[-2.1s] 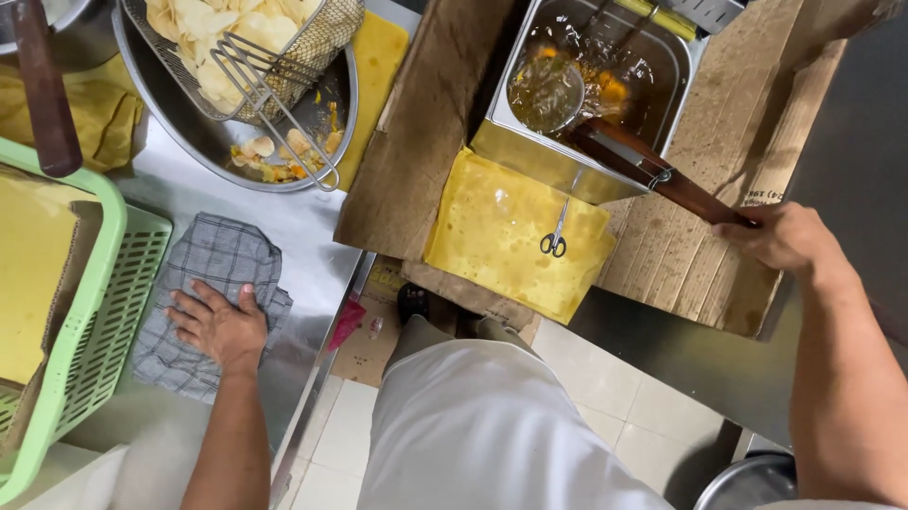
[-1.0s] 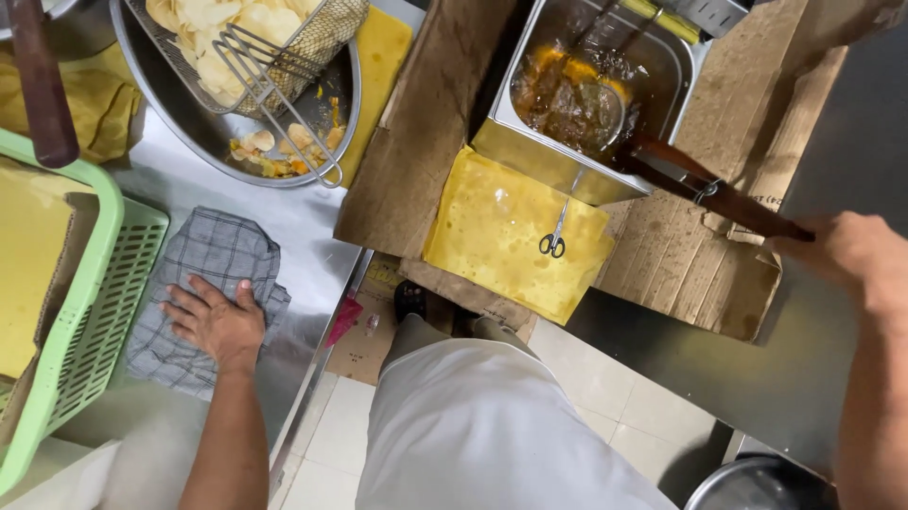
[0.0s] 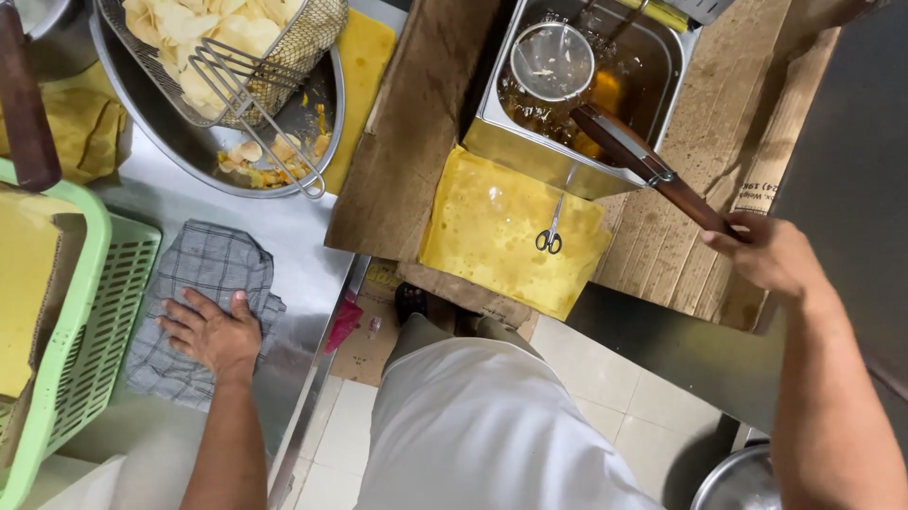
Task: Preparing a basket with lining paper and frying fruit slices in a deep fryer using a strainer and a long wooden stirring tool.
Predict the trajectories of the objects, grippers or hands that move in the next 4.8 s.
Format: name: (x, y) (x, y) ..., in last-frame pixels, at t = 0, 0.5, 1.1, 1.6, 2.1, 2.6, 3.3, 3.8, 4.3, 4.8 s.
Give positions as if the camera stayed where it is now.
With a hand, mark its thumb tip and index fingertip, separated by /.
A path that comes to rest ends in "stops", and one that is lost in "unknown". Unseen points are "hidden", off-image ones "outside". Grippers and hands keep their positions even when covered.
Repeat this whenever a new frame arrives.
mesh skimmer with long wooden handle: (660, 176) (756, 131) (655, 170) (735, 160) (726, 160) (657, 171) (794, 135) (683, 169) (672, 195) (791, 148)
left hand: (235, 292)/(180, 293) (235, 291)/(180, 292) (236, 292)/(181, 292) (237, 291)/(180, 293) (235, 289)/(180, 291) (236, 291)/(181, 292) (238, 290)/(182, 291) (237, 295)/(183, 295) (239, 293)/(183, 292) (239, 280)/(199, 265)
right hand: (706, 235)/(717, 222) (828, 173)/(839, 148) (700, 222)/(717, 197) (793, 230)/(802, 203) (792, 200)/(800, 182) (710, 225)/(731, 198) (865, 182)/(861, 188) (724, 221)/(748, 195) (724, 259)/(737, 235) (859, 210)/(857, 210)

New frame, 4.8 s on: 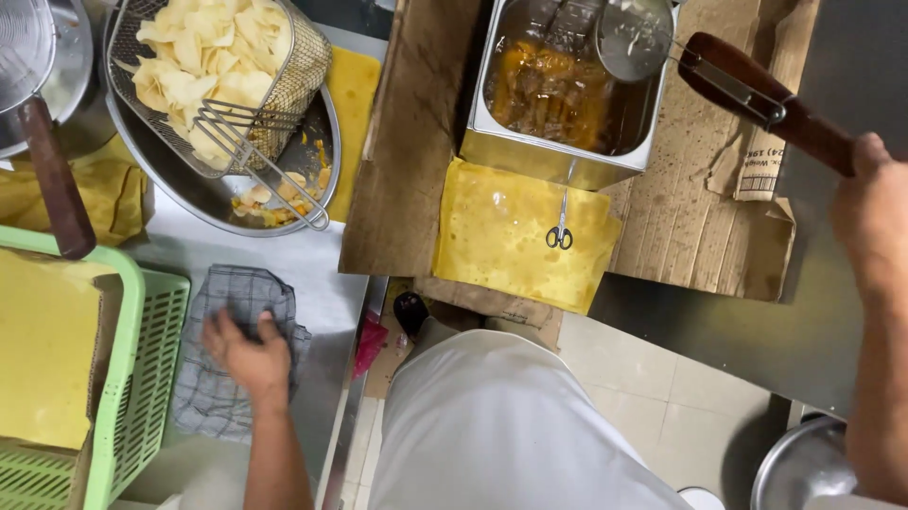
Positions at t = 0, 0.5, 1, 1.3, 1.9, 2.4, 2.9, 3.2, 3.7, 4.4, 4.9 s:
mesh skimmer with long wooden handle: (780, 113) (672, 163) (628, 203) (623, 233) (643, 246) (577, 245) (448, 214) (464, 216) (633, 180) (690, 171) (649, 149)
wire fryer basket of fruit slices: (220, 82) (220, 82) (220, 82) (231, 70) (189, 84) (144, 118) (144, 306) (163, 295) (157, 83) (225, 100) (228, 99)
left hand: (264, 316)/(225, 307) (328, 298)/(319, 279) (261, 201)/(293, 197) (248, 159)/(274, 154) (187, 169)/(225, 180) (108, 195)/(153, 201) outside (33, 175)/(21, 235) (124, 178)/(169, 193) (239, 212)/(260, 229) (234, 217)/(256, 229)
right hand: (860, 165)/(859, 166) (719, 205)/(743, 184) (666, 266)/(670, 264) (622, 302)/(623, 302) (646, 310)/(651, 321) (614, 316)/(614, 317) (537, 264)/(521, 223) (532, 270)/(528, 238) (659, 259)/(660, 263) (747, 222)/(745, 213) (698, 185)/(719, 182)

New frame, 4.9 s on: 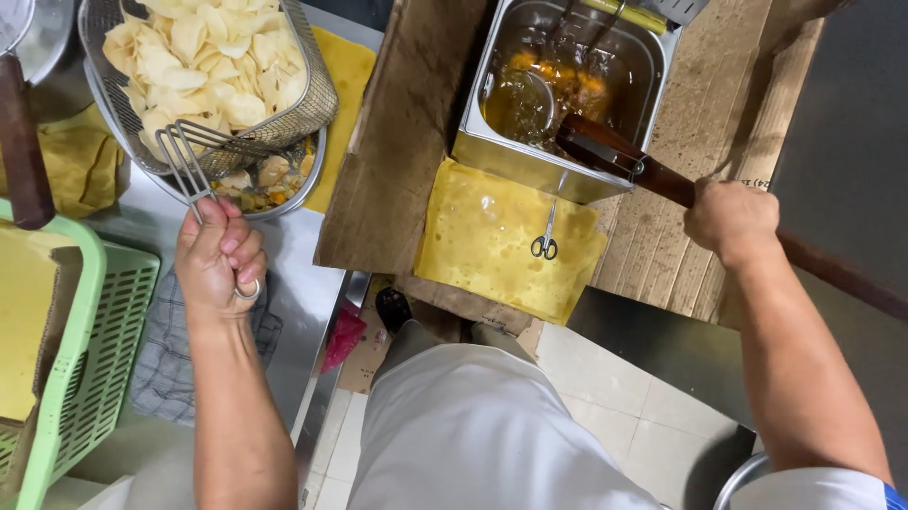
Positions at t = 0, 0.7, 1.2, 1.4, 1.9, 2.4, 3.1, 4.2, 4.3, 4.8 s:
mesh skimmer with long wooden handle: (638, 169) (750, 119) (690, 174) (640, 161) (710, 148) (683, 153) (667, 181) (631, 167) (636, 177) (673, 215)
right hand: (682, 210)/(704, 209) (809, 183)/(819, 139) (761, 209)/(764, 197) (698, 203)/(704, 179) (768, 199)/(775, 171) (750, 201)/(743, 179) (715, 236)/(729, 205) (671, 216)/(686, 189) (678, 228)/(692, 198) (683, 289)/(700, 289)

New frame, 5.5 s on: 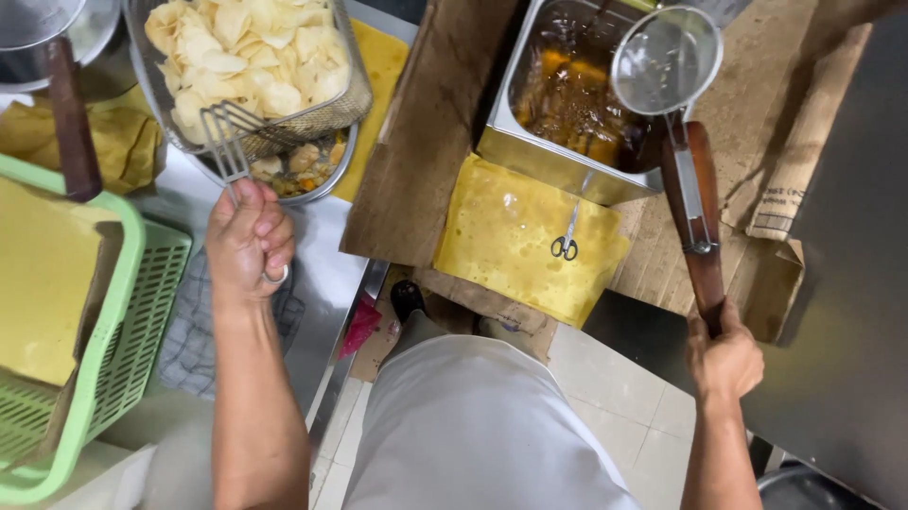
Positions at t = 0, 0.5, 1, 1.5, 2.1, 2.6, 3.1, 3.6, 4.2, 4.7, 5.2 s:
mesh skimmer with long wooden handle: (701, 246) (648, 228) (444, 178) (476, 189) (747, 208) (725, 200) (690, 235) (647, 278) (612, 252) (396, 203) (331, 182)
wire fryer basket of fruit slices: (248, 64) (185, 92) outside (78, 97) (226, 59) (249, 64) (226, 69) (205, 76) (150, 88) outside (29, 63)
left hand: (248, 181)/(267, 198) (199, 199)/(225, 216) outside/(42, 205) (58, 180)/(116, 195) (238, 169)/(254, 188) (250, 185)/(258, 197) (250, 189)/(265, 197) (229, 212)/(250, 220) (212, 168)/(239, 189) (36, 205)/(104, 224) (164, 206)/(206, 225)
right hand: (694, 315)/(721, 293) (656, 306)/(684, 283) (535, 222)/(501, 201) (514, 264)/(519, 229) (743, 285)/(769, 268) (747, 273)/(757, 253) (678, 306)/(692, 310) (625, 325)/(627, 330) (596, 315)/(608, 331) (423, 285)/(419, 270) (312, 218)/(307, 203)

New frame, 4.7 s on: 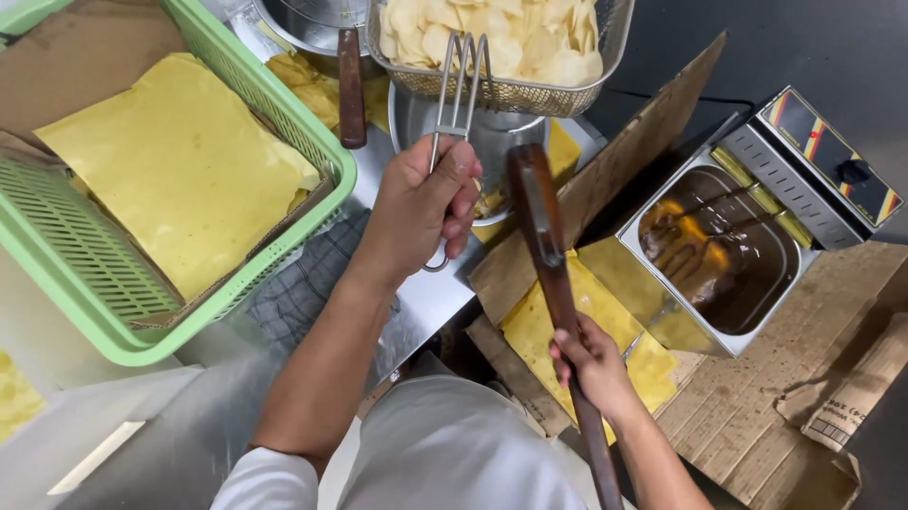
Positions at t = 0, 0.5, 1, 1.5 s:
mesh skimmer with long wooden handle: (549, 258) (499, 218) stops
wire fryer basket of fruit slices: (494, 37) (464, 57) (476, 112) (449, 58)
left hand: (466, 146)/(475, 177) (469, 181)/(478, 208) (467, 212)/(450, 233) (327, 102)/(319, 112)
right hand: (561, 333)/(554, 320) (531, 239)/(520, 226) (501, 148)/(488, 158) (492, 145)/(483, 157)

